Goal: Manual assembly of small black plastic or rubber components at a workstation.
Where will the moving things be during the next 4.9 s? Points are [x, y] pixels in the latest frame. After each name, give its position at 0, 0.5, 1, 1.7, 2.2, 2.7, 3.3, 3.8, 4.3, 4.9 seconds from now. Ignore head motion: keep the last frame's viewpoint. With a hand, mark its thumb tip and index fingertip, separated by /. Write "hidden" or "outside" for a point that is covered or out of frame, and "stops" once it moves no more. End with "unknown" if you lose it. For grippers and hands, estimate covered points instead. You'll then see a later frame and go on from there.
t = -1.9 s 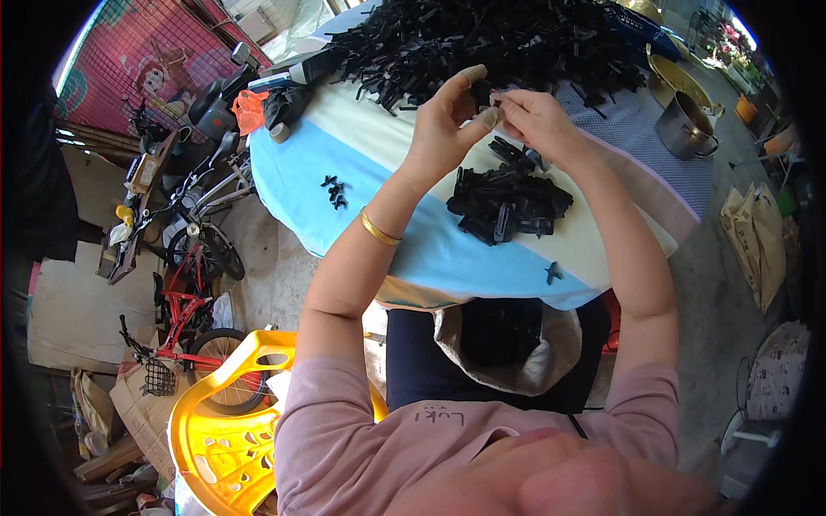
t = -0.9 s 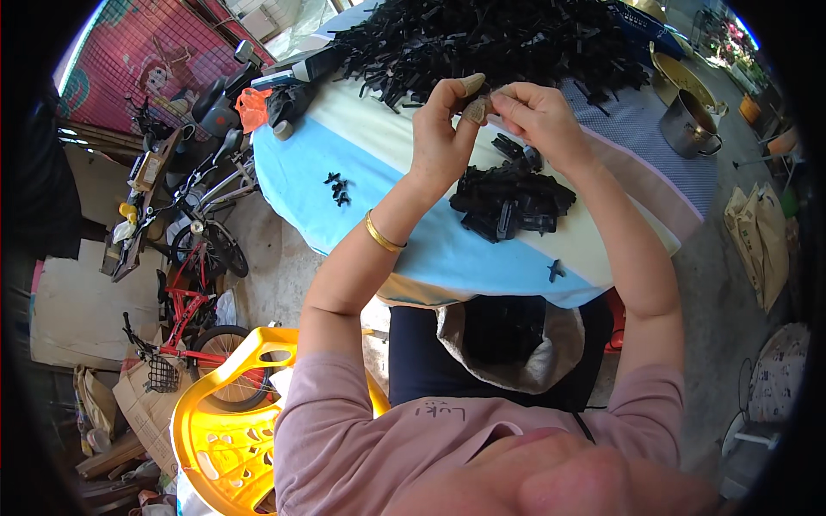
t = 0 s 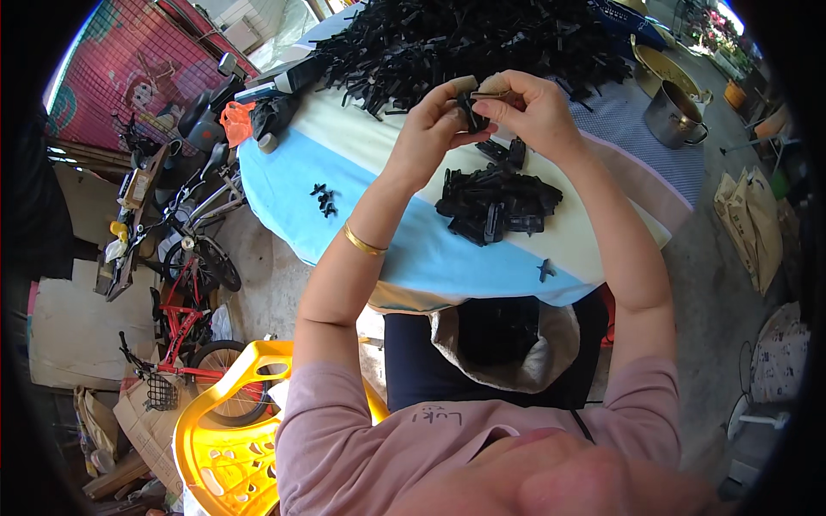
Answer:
thin metal trimming tool: [492, 95] [473, 92] [471, 96] [482, 112] [489, 122] [485, 114] [469, 96] [479, 97] [488, 99] [498, 97]
small black plastic clip: [470, 111] [455, 99] [450, 102] [517, 151] hidden hidden hidden hidden hidden hidden
small black plastic clip: hidden hidden hidden hidden [460, 108] [449, 92] [452, 100] [454, 106] [479, 120] [477, 122]
left hand: [465, 110]/[474, 87] [472, 109]/[465, 80] [465, 107]/[458, 90] [506, 150]/[514, 135] [448, 93]/[460, 72] [462, 111]/[454, 66] [473, 112]/[457, 86] [471, 111]/[456, 93] [493, 133]/[477, 82] [471, 122]/[477, 117]
right hand: [480, 106]/[482, 99] [481, 98]/[472, 106] [473, 102]/[470, 115] [587, 106]/[594, 100] [477, 136]/[479, 129] [472, 126]/[469, 112] [476, 103]/[469, 107] [476, 103]/[467, 105] [483, 109]/[484, 104] [483, 109]/[471, 98]

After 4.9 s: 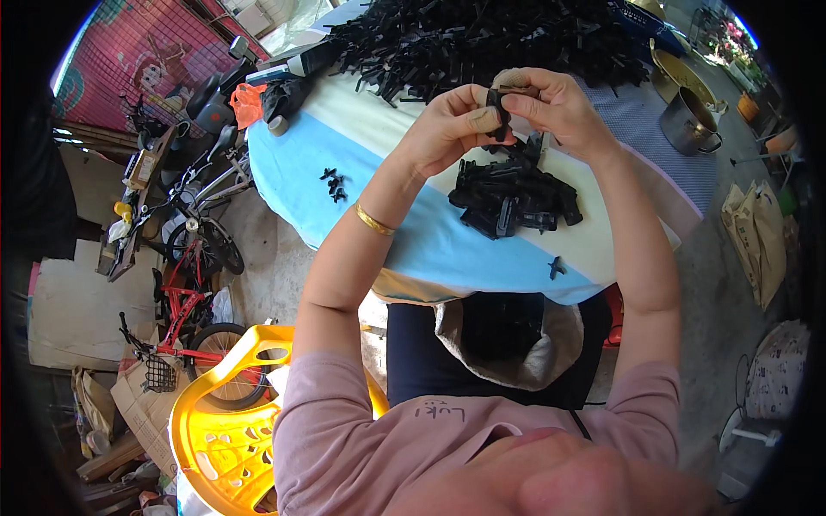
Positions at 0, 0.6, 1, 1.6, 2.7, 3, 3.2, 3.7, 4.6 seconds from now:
thin metal trimming tool: [519, 90] [494, 93] [493, 96] hidden [528, 91] [524, 78] [523, 78] [505, 83] [494, 89]
small black plastic clip: [497, 114] [482, 88] [469, 102] [477, 93] [505, 139] stops
left hand: [491, 114]/[497, 108] [487, 101]/[483, 81] [487, 103]/[482, 87] [487, 100]/[478, 81] [486, 110]/[501, 99] [475, 95]/[487, 81] [468, 84]/[476, 71] [481, 98]/[476, 93] [487, 100]/[484, 79]
right hand: [504, 101]/[491, 89] [498, 93]/[497, 95] [498, 95]/[498, 108] [495, 94]/[494, 102] [513, 95]/[520, 88] [512, 81]/[502, 75] [510, 82]/[501, 71] [498, 92]/[488, 77] [502, 91]/[500, 89]

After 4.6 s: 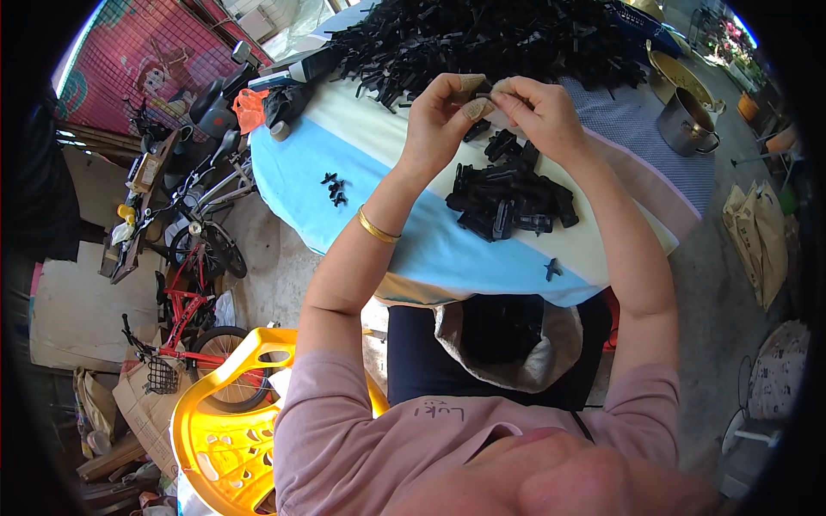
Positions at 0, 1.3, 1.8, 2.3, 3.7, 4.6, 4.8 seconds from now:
thin metal trimming tool: [489, 94] [510, 99] [488, 89] [486, 90] hidden [504, 84] [508, 84]
small black plastic clip: [480, 90] [487, 106] [471, 96] [472, 92] [471, 100] [488, 121] [504, 148]
left hand: [483, 104]/[479, 84] [497, 117]/[494, 92] [485, 104]/[475, 85] [487, 105]/[480, 80] [485, 108]/[482, 90] [488, 130]/[505, 113] [503, 145]/[520, 124]
right hand: [497, 96]/[495, 94] [487, 101]/[494, 102] [490, 95]/[483, 106] [491, 94]/[482, 102] [486, 99]/[479, 105] [510, 84]/[508, 82] [514, 84]/[514, 82]

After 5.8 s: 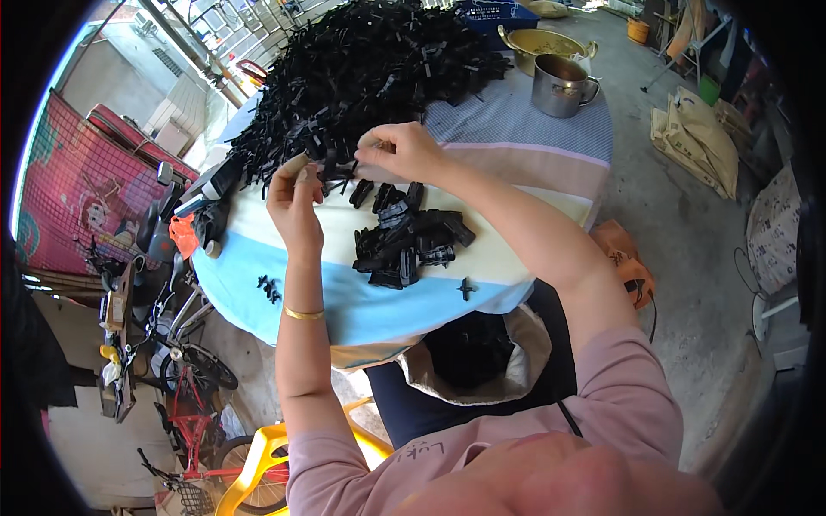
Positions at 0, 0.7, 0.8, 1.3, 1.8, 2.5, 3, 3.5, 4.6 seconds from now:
thin metal trimming tool: [370, 146] [371, 149] [381, 140] [372, 149] [362, 158] [347, 166] [348, 166] [358, 159] [350, 165]
small black plastic clip: [338, 168] [352, 163] [361, 147] [341, 166] [342, 181] [339, 164] [334, 175] [322, 170] [335, 179]
left hand: [308, 171]/[305, 158] [298, 173]/[291, 144] [323, 175]/[302, 142] [367, 187]/[328, 146] [369, 188]/[343, 146] [345, 176]/[336, 159] [345, 178]/[334, 164] [315, 170]/[322, 151] [353, 178]/[339, 168]
right hand: [357, 160]/[362, 148] [363, 160]/[361, 152] [368, 153]/[371, 147] [352, 172]/[368, 176] [347, 175]/[354, 170] [353, 166]/[351, 167] [352, 170]/[351, 173] [351, 171]/[351, 159] [353, 167]/[355, 178]

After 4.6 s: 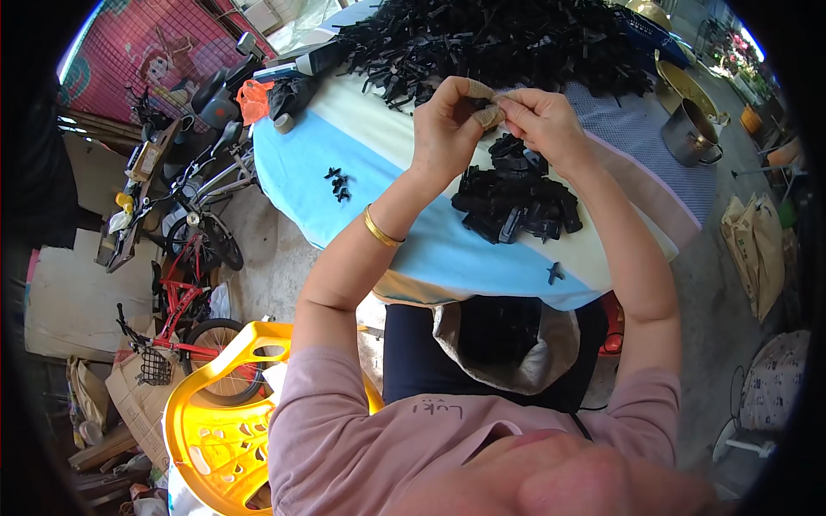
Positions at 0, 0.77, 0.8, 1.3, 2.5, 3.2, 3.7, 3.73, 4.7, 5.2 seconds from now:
thin metal trimming tool: [498, 98] [516, 98] [516, 97] [510, 86] [499, 95] [517, 95] [500, 90] [498, 90] [519, 105] [517, 92]
small black plastic clip: hidden [471, 110] [471, 110] [487, 89] [488, 93] [486, 97] [486, 94] [484, 93] [495, 131] hidden
left hand: [499, 112]/[488, 95] [473, 122]/[476, 103] [472, 124]/[474, 104] [481, 99]/[479, 96] [493, 107]/[490, 85] [471, 93]/[483, 73] [498, 110]/[495, 81] [497, 108]/[493, 80] [499, 142]/[503, 117] [510, 116]/[487, 69]
right hand: [502, 101]/[496, 113] [517, 95]/[520, 99] [517, 95]/[521, 99] [519, 85]/[516, 87] [504, 99]/[503, 102] [506, 106]/[508, 93] [511, 93]/[503, 100] [510, 93]/[501, 100] [519, 107]/[526, 100] [507, 96]/[514, 90]

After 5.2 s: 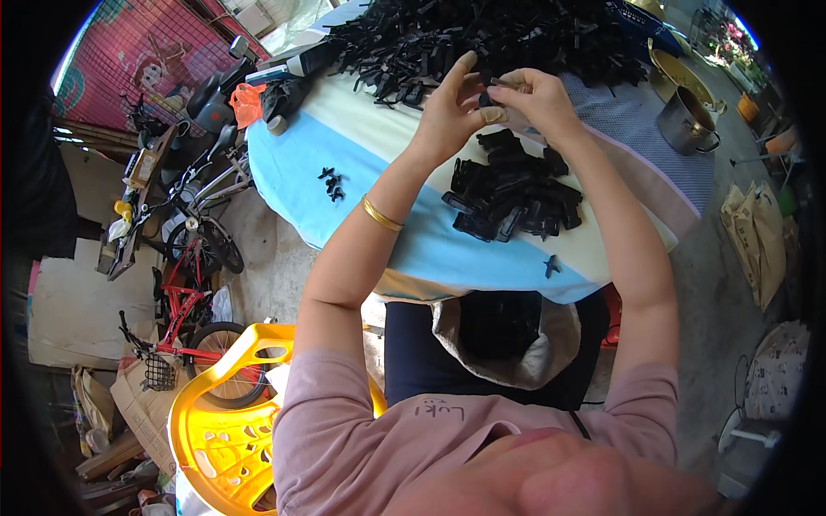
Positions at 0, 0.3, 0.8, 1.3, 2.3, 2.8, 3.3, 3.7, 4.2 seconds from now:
thin metal trimming tool: [507, 85] [506, 87] [485, 86] [489, 79] [486, 83] [493, 86] [512, 81] [524, 77] [501, 87]
small black plastic clip: [487, 93] [481, 84] [476, 84] [472, 71] [474, 87] [474, 91] [507, 156] [510, 158] hidden
small black plastic clip: hidden hidden hidden hidden hidden hidden [486, 105] [511, 67] [492, 93]
left hand: [500, 109]/[476, 62] [486, 101]/[466, 57] [480, 95]/[477, 71] [474, 82]/[472, 62] [485, 101]/[482, 76] [484, 97]/[479, 80] [510, 169]/[533, 146] [514, 169]/[533, 148] [491, 108]/[479, 63]
right hand: [497, 89]/[504, 83] [493, 93]/[495, 96] [492, 89]/[490, 95] [493, 87]/[491, 85] [494, 89]/[489, 97] [502, 83]/[494, 85] [499, 118]/[487, 100] [514, 85]/[521, 72] [488, 94]/[486, 95]

